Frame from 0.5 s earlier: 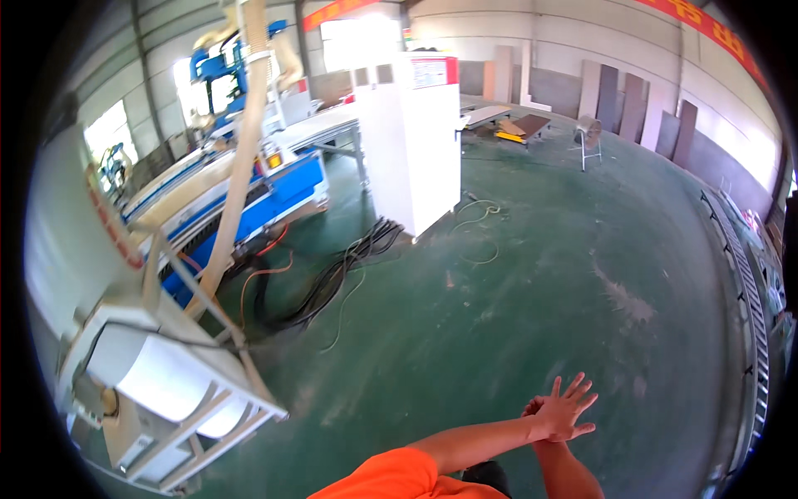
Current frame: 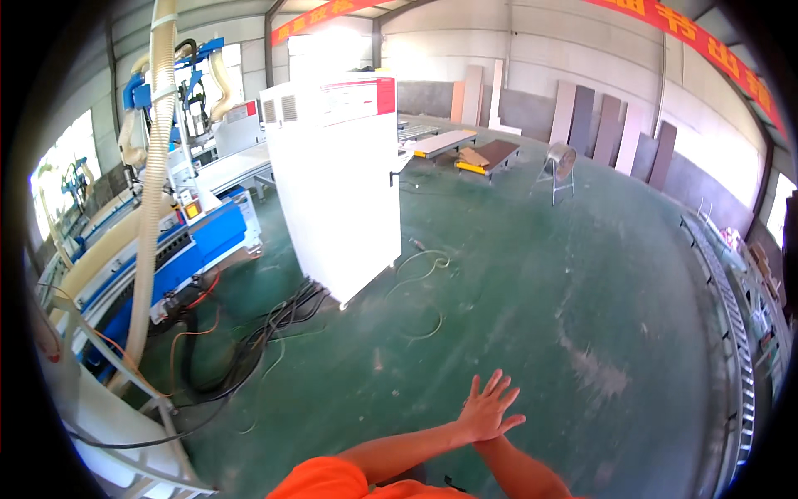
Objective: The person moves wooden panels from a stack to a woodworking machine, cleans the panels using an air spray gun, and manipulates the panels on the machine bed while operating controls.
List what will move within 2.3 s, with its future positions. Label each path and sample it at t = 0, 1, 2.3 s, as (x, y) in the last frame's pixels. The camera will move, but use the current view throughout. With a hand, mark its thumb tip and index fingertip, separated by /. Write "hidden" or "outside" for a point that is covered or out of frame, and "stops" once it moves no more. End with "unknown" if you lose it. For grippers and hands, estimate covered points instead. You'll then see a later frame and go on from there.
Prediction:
left hand: (524, 418)/(517, 388) (417, 288)/(409, 294) (418, 197)/(417, 199)
right hand: (478, 390)/(477, 393) (512, 210)/(511, 210) (429, 153)/(428, 154)

